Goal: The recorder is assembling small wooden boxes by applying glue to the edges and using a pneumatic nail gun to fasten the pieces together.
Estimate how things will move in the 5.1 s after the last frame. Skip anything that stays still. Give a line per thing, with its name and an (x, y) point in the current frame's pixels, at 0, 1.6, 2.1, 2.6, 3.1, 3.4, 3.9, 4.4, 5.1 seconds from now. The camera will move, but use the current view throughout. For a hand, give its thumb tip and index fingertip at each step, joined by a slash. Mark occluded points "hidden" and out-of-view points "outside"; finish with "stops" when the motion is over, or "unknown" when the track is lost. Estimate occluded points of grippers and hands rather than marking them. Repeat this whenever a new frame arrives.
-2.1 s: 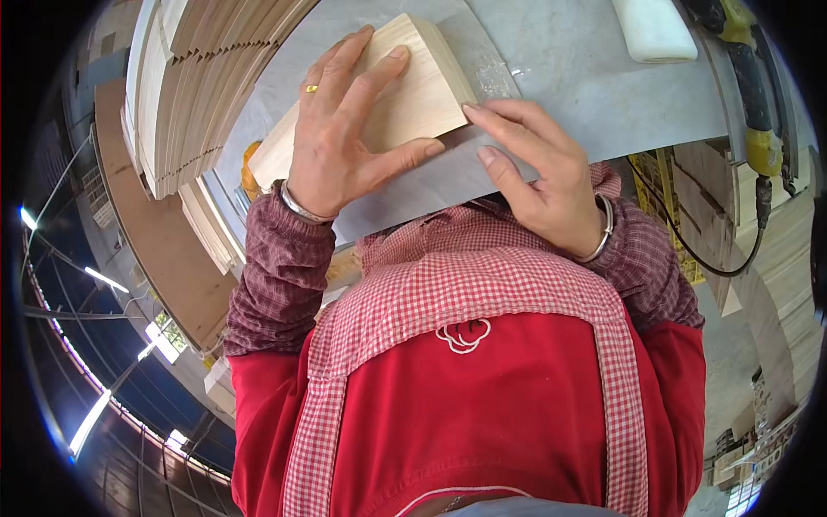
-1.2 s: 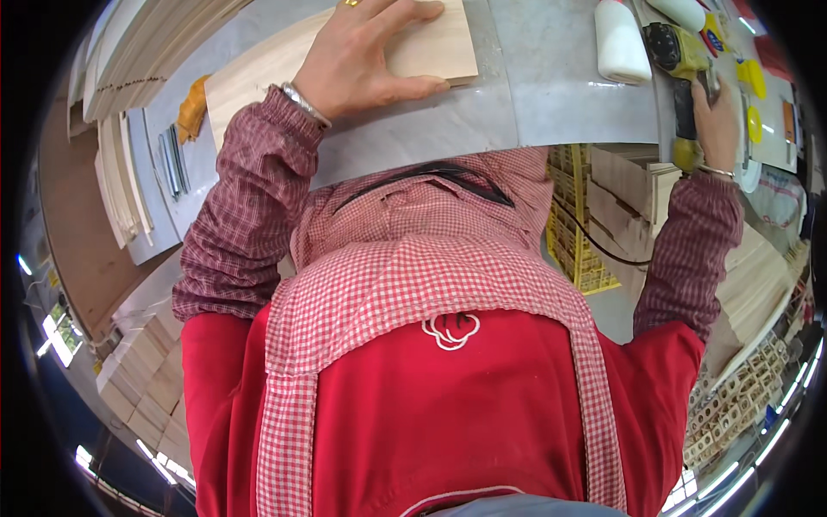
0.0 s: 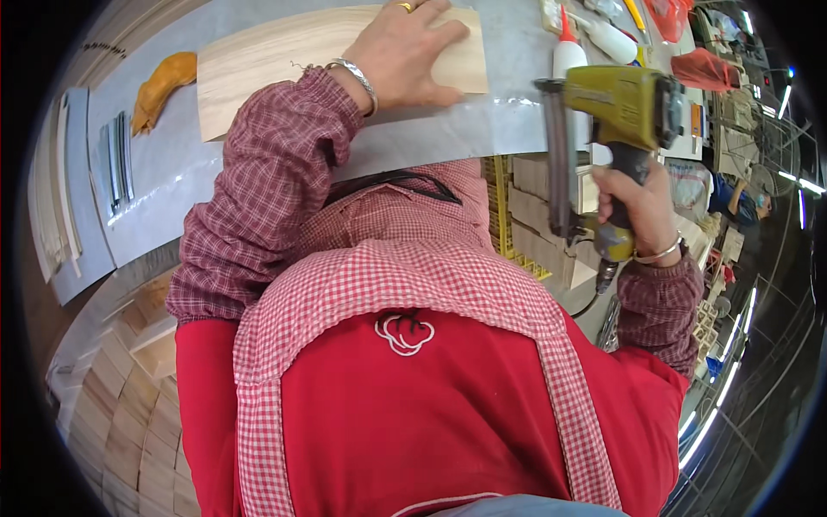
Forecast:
assembled light wooden box: (339, 62) hidden (327, 97) (327, 93) (321, 70) (324, 67) (332, 67) (418, 48) (457, 53)
yellow pneumatic nail gun: (614, 129) (587, 82) (587, 108) (584, 106) (589, 127) (591, 125) (590, 121) (653, 160) (594, 138)
right hand: (599, 173)/(604, 170) (574, 123)/(577, 96) (577, 152)/(583, 114) (574, 150)/(579, 111) (576, 179)/(580, 151) (573, 175)/(575, 159) (567, 172)/(567, 164) (630, 194)/(627, 177) (565, 199)/(577, 177)

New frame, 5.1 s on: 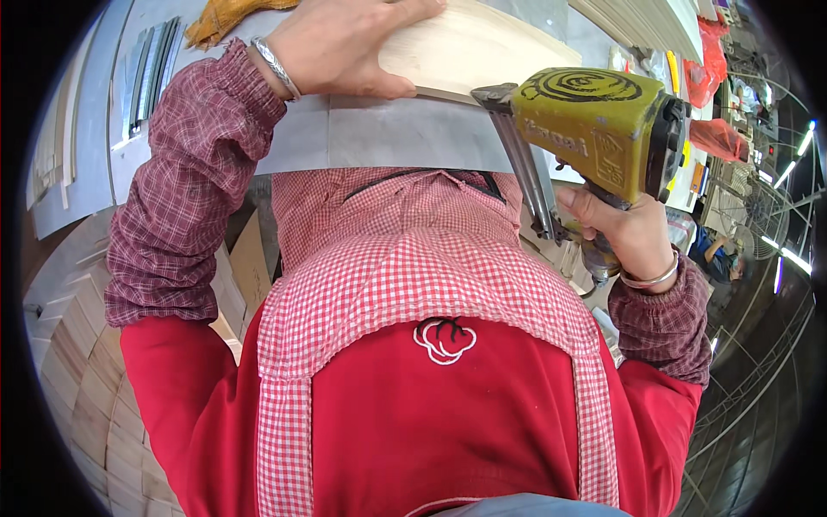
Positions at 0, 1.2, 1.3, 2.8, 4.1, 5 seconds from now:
assembled light wooden box: (459, 54) (446, 122) (446, 122) (495, 145) (490, 157) (480, 150)
yellow pneumatic nail gun: (594, 140) (592, 113) (594, 113) (607, 107) (593, 132) (572, 165)
left hand: (418, 80)/(443, 5) (399, 144)/(449, 75) (404, 142)/(444, 79) (488, 192)/(507, 175) (490, 199)/(501, 187) (476, 228)/(488, 214)
right hand: (566, 200)/(578, 179) (568, 155)/(571, 152) (567, 156)/(570, 152) (589, 166)/(598, 138) (572, 205)/(576, 159) (573, 229)/(565, 185)

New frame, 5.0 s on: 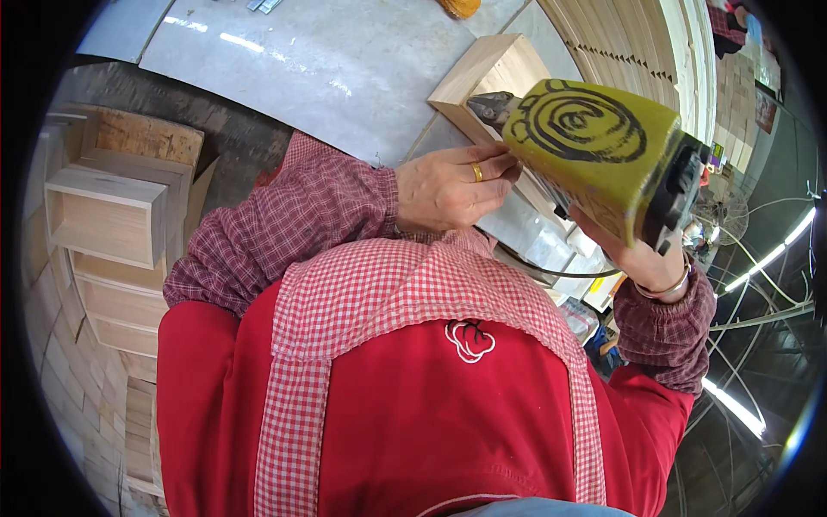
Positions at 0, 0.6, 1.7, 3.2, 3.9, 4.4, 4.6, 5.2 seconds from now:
assembled light wooden box: (507, 123) (620, 131) (618, 147) (152, 350) (121, 314) (125, 321) (123, 320) hidden
yellow pneumatic nail gun: (597, 155) (644, 210) (599, 181) hidden hidden hidden (589, 334) (589, 334)
left hand: (490, 201)/(504, 188) (444, 136)/(474, 119) (430, 93)/(518, 51) (205, 250)/(201, 250) (164, 262)/(162, 264) (173, 254)/(156, 252) (176, 247)/(160, 250) (157, 224)/(134, 216)
right hand: (587, 219)/(588, 173) (632, 219)/(629, 225) (588, 186)/(611, 194) (447, 164)/(440, 123) (376, 158)/(372, 127) (428, 178)/(423, 149) (452, 175)/(444, 147) (462, 179)/(455, 154)

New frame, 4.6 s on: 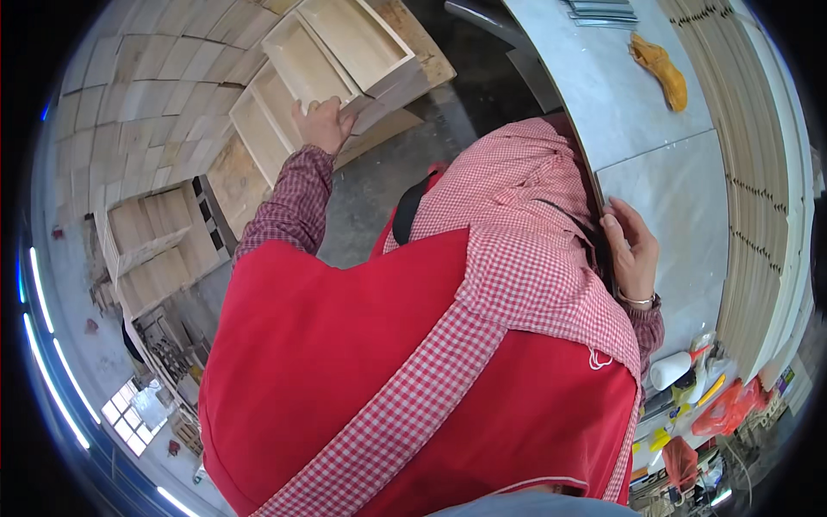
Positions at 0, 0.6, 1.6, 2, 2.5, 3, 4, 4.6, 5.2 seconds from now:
assembled light wooden box: (308, 69) outside stops
grooved foldable wooden strip: hidden hidden (784, 132) (790, 126) (787, 213) (661, 144) (681, 161) (677, 167) (682, 146)
left hand: (349, 119)/(337, 109) (384, 71)/(380, 48) unknown
right hand: (606, 222)/(610, 203) (609, 232)/(613, 215) (767, 306)/(766, 289) (796, 255)/(786, 251) (783, 335)/(781, 328) (680, 295)/(677, 288) (718, 250)/(744, 234) (706, 227)/(746, 202) (699, 193)/(732, 172)

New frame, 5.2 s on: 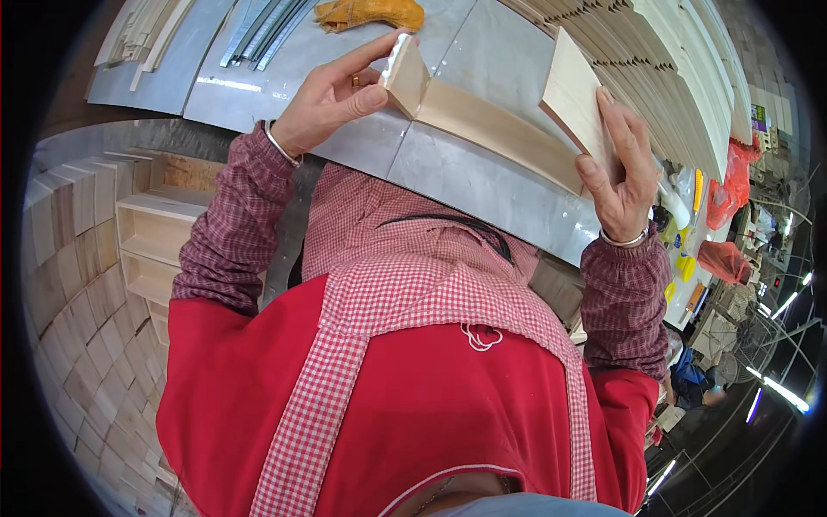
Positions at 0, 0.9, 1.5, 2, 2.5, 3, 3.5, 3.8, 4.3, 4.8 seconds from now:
grooved foldable wooden strip: (523, 129) (535, 127) (533, 131) (537, 135) (538, 142) (541, 143) (539, 139) (539, 135) (530, 134) (532, 137)
left hand: (387, 95)/(397, 36) (446, 121)/(467, 56) (451, 132)/(473, 65) (457, 143)/(480, 72) (472, 149)/(498, 77) (484, 148)/(508, 83) (475, 144)/(504, 79) (467, 138)/(485, 74) (455, 137)/(478, 70) (468, 151)/(495, 77)
right hand: (571, 161)/(592, 98) (528, 162)/(537, 108) (522, 167)/(527, 115) (524, 171)/(529, 120) (534, 178)/(541, 128) (542, 178)/(549, 128) (545, 174)/(556, 121) (669, 190)/(683, 169) (524, 171)/(529, 109) (534, 173)/(538, 120)

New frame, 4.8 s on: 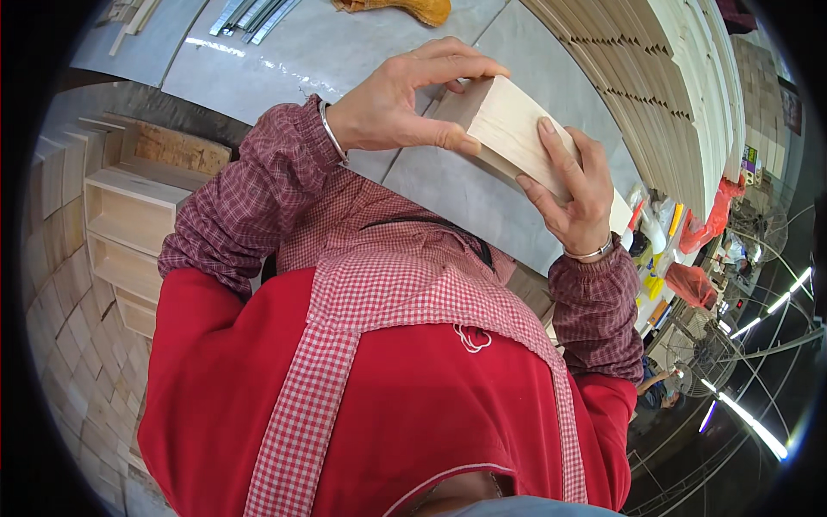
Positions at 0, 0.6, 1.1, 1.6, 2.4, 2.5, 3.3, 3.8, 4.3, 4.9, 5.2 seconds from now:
yellow pneumatic nail gun: (640, 248) (640, 248) (634, 244) (631, 242) (654, 208) (652, 206) (639, 200) (626, 237) (623, 241) (623, 236) (637, 250)
grooved foldable wooden strip: (532, 145) (533, 137) (536, 135) (532, 150) (535, 179) (533, 179) (529, 183) (524, 167) (518, 170) (517, 164) (535, 165)
left hand: (463, 150)/(507, 77) (475, 101)/(469, 75) (450, 59)/(439, 56) (438, 75)/(425, 78) (512, 129)/(499, 127) (514, 132)/(500, 132) (515, 135)/(503, 133) (521, 123)/(512, 122) (524, 130)/(514, 117) (522, 122)/(513, 111) (509, 112)/(507, 108)
right hand: (525, 179)/(541, 128) (510, 159)/(524, 106) (630, 205)/(651, 191) (614, 254)/(628, 255) (612, 261)/(616, 255) (609, 260)/(611, 256) (603, 260)/(609, 254) (581, 299)/(594, 253) (575, 299)/(586, 259) (578, 292)/(584, 266) (589, 297)/(595, 272)

